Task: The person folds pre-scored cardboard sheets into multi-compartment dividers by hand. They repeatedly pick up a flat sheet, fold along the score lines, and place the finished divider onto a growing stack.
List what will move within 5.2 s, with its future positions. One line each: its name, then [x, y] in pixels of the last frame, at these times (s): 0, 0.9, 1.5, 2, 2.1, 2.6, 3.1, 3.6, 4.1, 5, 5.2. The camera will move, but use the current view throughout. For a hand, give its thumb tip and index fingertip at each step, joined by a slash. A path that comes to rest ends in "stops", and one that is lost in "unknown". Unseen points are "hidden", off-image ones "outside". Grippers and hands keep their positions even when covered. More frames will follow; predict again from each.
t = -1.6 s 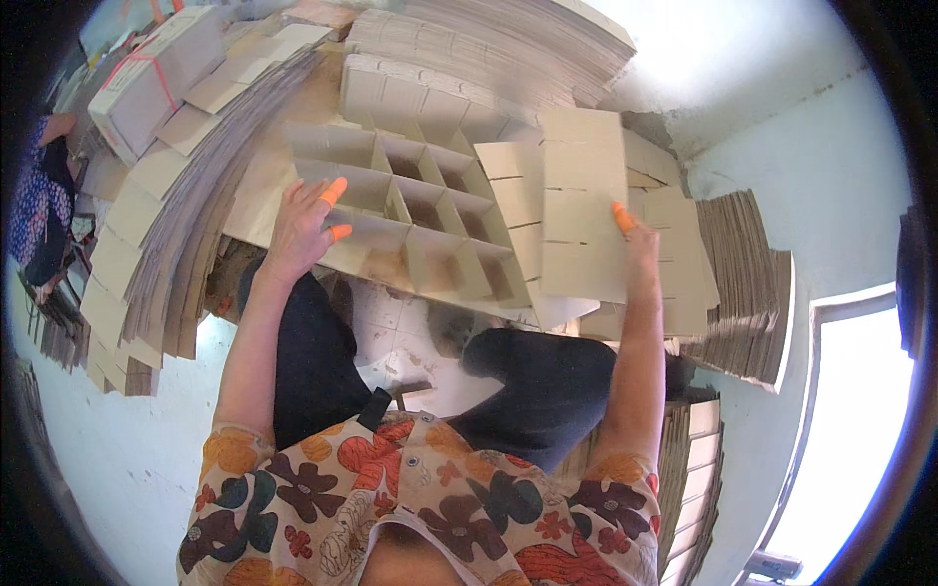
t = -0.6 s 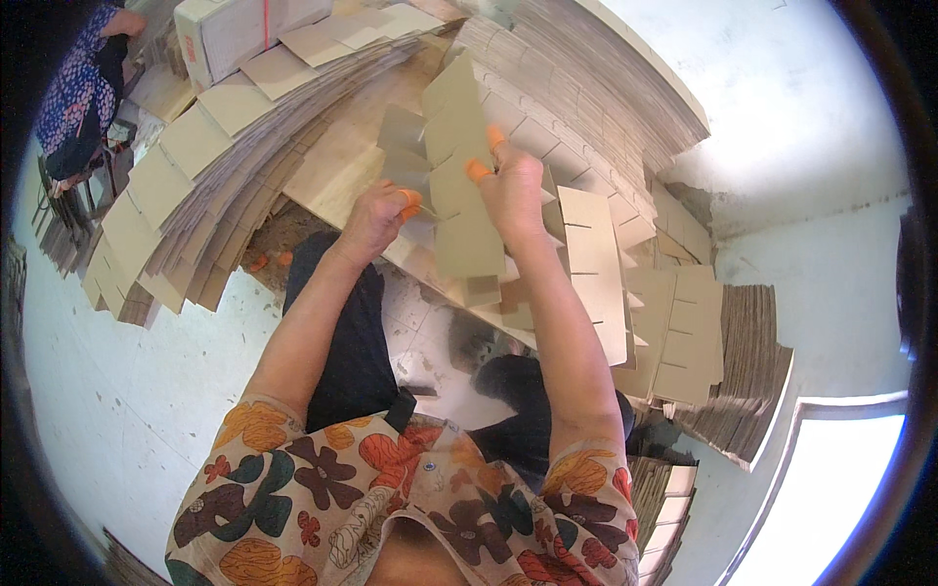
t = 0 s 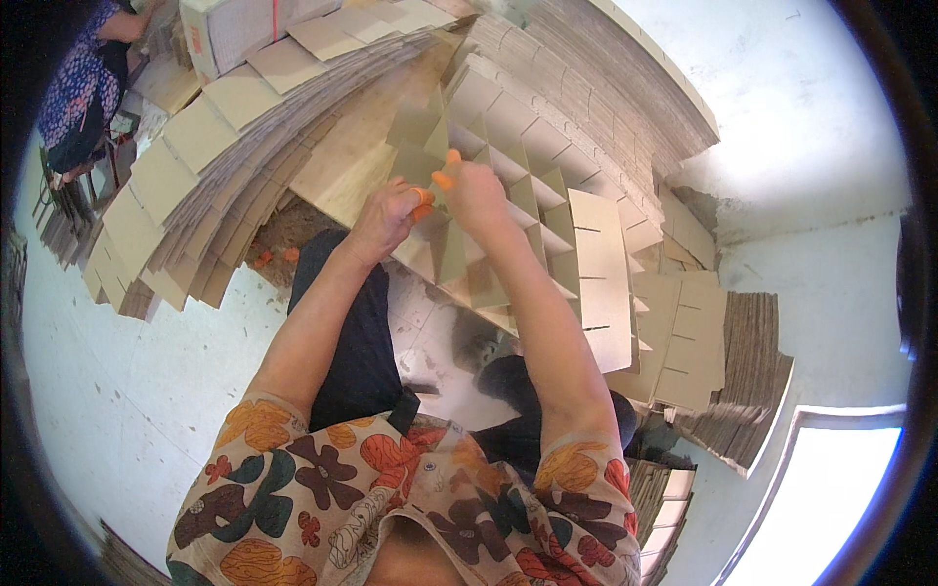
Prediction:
cardboard divider grid: [501, 217] [487, 216] [475, 182] [497, 186] [464, 163] [298, 35] [315, 13] stops
short slotted cardboard sheet: [601, 278] [611, 281] [599, 292] [690, 260] [708, 279] [674, 312] [699, 321] [688, 251] [699, 234] stops
long slotted cardboard strip: hidden hidden hidden hidden hidden hidden hidden [562, 165] [555, 165] [565, 178] [550, 197]
left hand: [423, 212]/[428, 200] [449, 208]/[496, 159] [488, 175]/[521, 155] [461, 166]/[463, 158] [422, 158]/[427, 142] [232, 92]/[241, 62] [280, 98]/[264, 85] [613, 207]/[620, 190] [617, 205]/[620, 203] [608, 217]/[603, 220] [608, 224]/[603, 227]
right hand: [444, 181]/[456, 172] [611, 249]/[634, 237] [611, 302]/[618, 282] [683, 294]/[681, 293] [701, 307]/[694, 309] [683, 320]/[677, 341] [701, 328]/[699, 341] [675, 274]/[699, 268] [689, 260]/[717, 256] [678, 260]/[706, 257] [678, 261]/[706, 256]

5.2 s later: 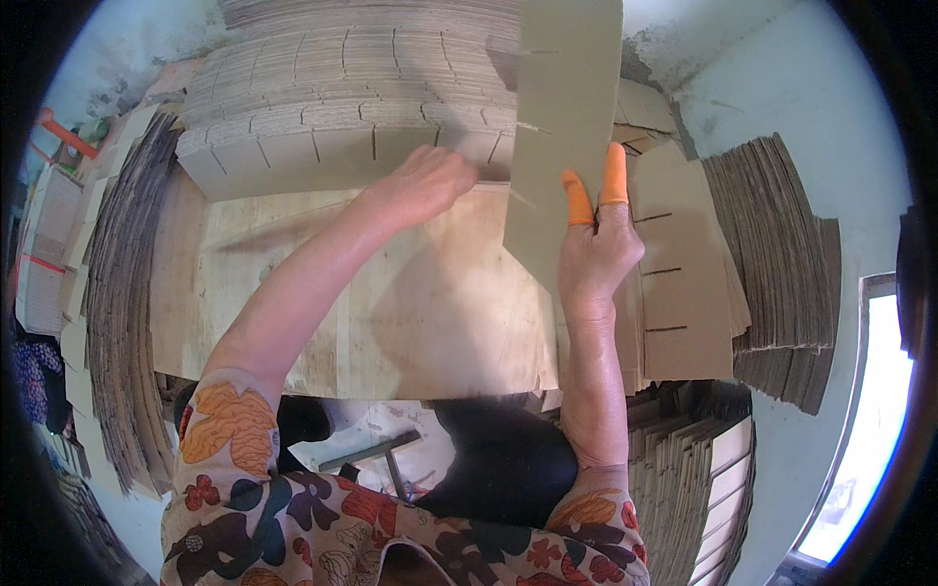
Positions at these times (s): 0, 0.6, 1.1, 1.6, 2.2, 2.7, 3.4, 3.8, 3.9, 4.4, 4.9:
short slotted cardboard sheet: [561, 135] [543, 146] [524, 149] [538, 157] [531, 160] [535, 182] [538, 201] [535, 197] [536, 196] [532, 200] [535, 207]
long slotted cardboard strip: [349, 208] [356, 230] [368, 244] [416, 269] [419, 279] [418, 304] [419, 312] [415, 315] [415, 314] [414, 326] [421, 358]
long slotted cardboard strip: hidden hidden hidden [336, 155] [345, 164] [365, 189] [420, 249] [417, 249] [418, 248] [417, 256] [422, 299]
long slotted cardboard strip: hidden hidden hidden hidden hidden hidden [332, 151] [334, 151] [334, 149] [350, 159] [339, 200]
left hand: [451, 183]/[449, 189] [473, 217]/[477, 217] [477, 260]/[477, 248] [440, 164]/[456, 127] [446, 151]/[454, 149] [460, 186]/[470, 180] [461, 170]/[458, 144] [441, 132]/[452, 120] [441, 132]/[452, 124] [449, 136]/[461, 133] [449, 161]/[456, 161]
right hand: [574, 182]/[617, 147] [549, 186]/[584, 149] [523, 253]/[551, 213] [541, 264]/[571, 211] [535, 268]/[568, 216] [546, 299]/[572, 247] [547, 316]/[571, 267] [542, 312]/[566, 265] [542, 312]/[566, 265] [547, 325]/[561, 269] [568, 334]/[583, 277]

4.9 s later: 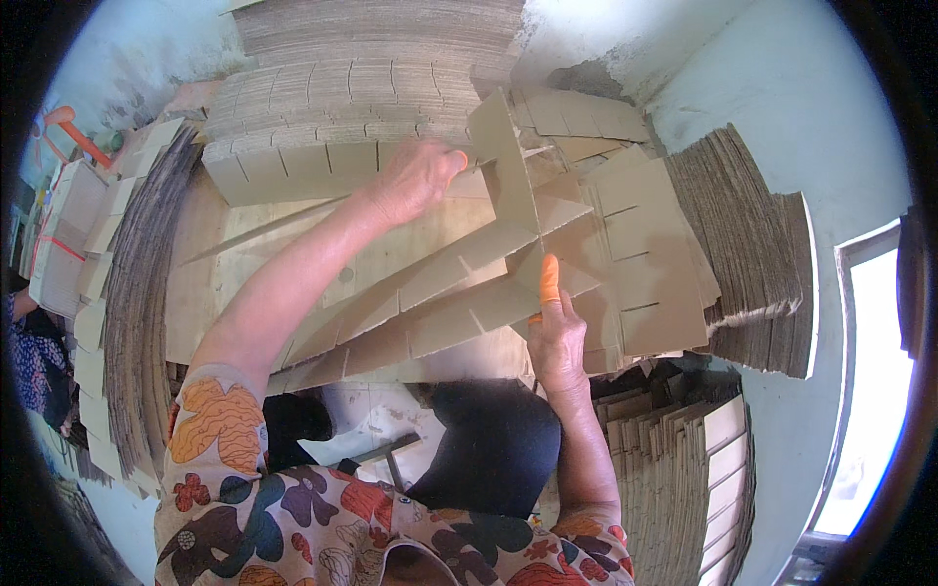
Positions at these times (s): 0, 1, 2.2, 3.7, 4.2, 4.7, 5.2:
short slotted cardboard sheet: [514, 208] [496, 275] [472, 299] stops
long slotted cardboard strip: [418, 331] [390, 346] [395, 338] [353, 335] stops
long slotted cardboard strip: [418, 281] [388, 306] [372, 290] [317, 282] stops
long slotted cardboard strip: [349, 199] [327, 246] [323, 242] [323, 242] [316, 238] [305, 245] [297, 239]
bunch of short slotted cardboard sheets: hidden [625, 248] [637, 238] [526, 267] stops
short slotted cardboard sheet: hidden hidden hidden [498, 226] [482, 234] [472, 255] [461, 254]
left hand: [439, 168]/[444, 168] [395, 261]/[389, 226] [324, 311]/[326, 290] [384, 334]/[380, 323] [348, 257]/[345, 255] [350, 269]/[353, 261] [347, 266]/[351, 257]
right hand: [549, 314]/[554, 257] [526, 322]/[531, 287] [590, 306]/[610, 288] [574, 297]/[589, 250] [550, 304]/[566, 255] [542, 315]/[549, 265] [526, 288]/[515, 232]

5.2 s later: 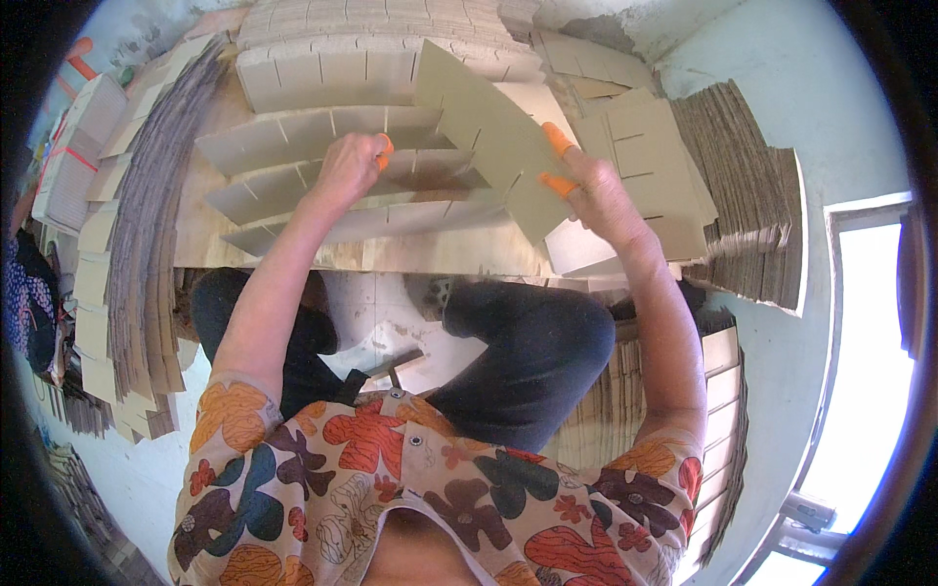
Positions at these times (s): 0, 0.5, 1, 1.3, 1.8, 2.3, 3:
long slotted cardboard strip: [381, 221] [370, 223] [368, 228] [365, 228] [364, 230] [374, 228] [359, 233]
short slotted cardboard sheet: [495, 141] [494, 145] [481, 154] [482, 157] [478, 171] [470, 173] [470, 173]
short slotted cardboard sheet: hidden hidden [549, 162] [549, 162] [549, 162] [543, 164] [541, 122]
left hand: [378, 158]/[383, 150] [453, 205]/[453, 202] [453, 205]/[449, 203] [446, 206]/[448, 205] [447, 208]/[447, 208] [440, 194]/[435, 177] [401, 214]/[397, 199]
right hand: [551, 174]/[545, 124] [554, 177]/[542, 125] [529, 224]/[528, 186] [531, 221]/[525, 178] [516, 232]/[513, 201] [579, 193]/[597, 190] [604, 156]/[616, 136]

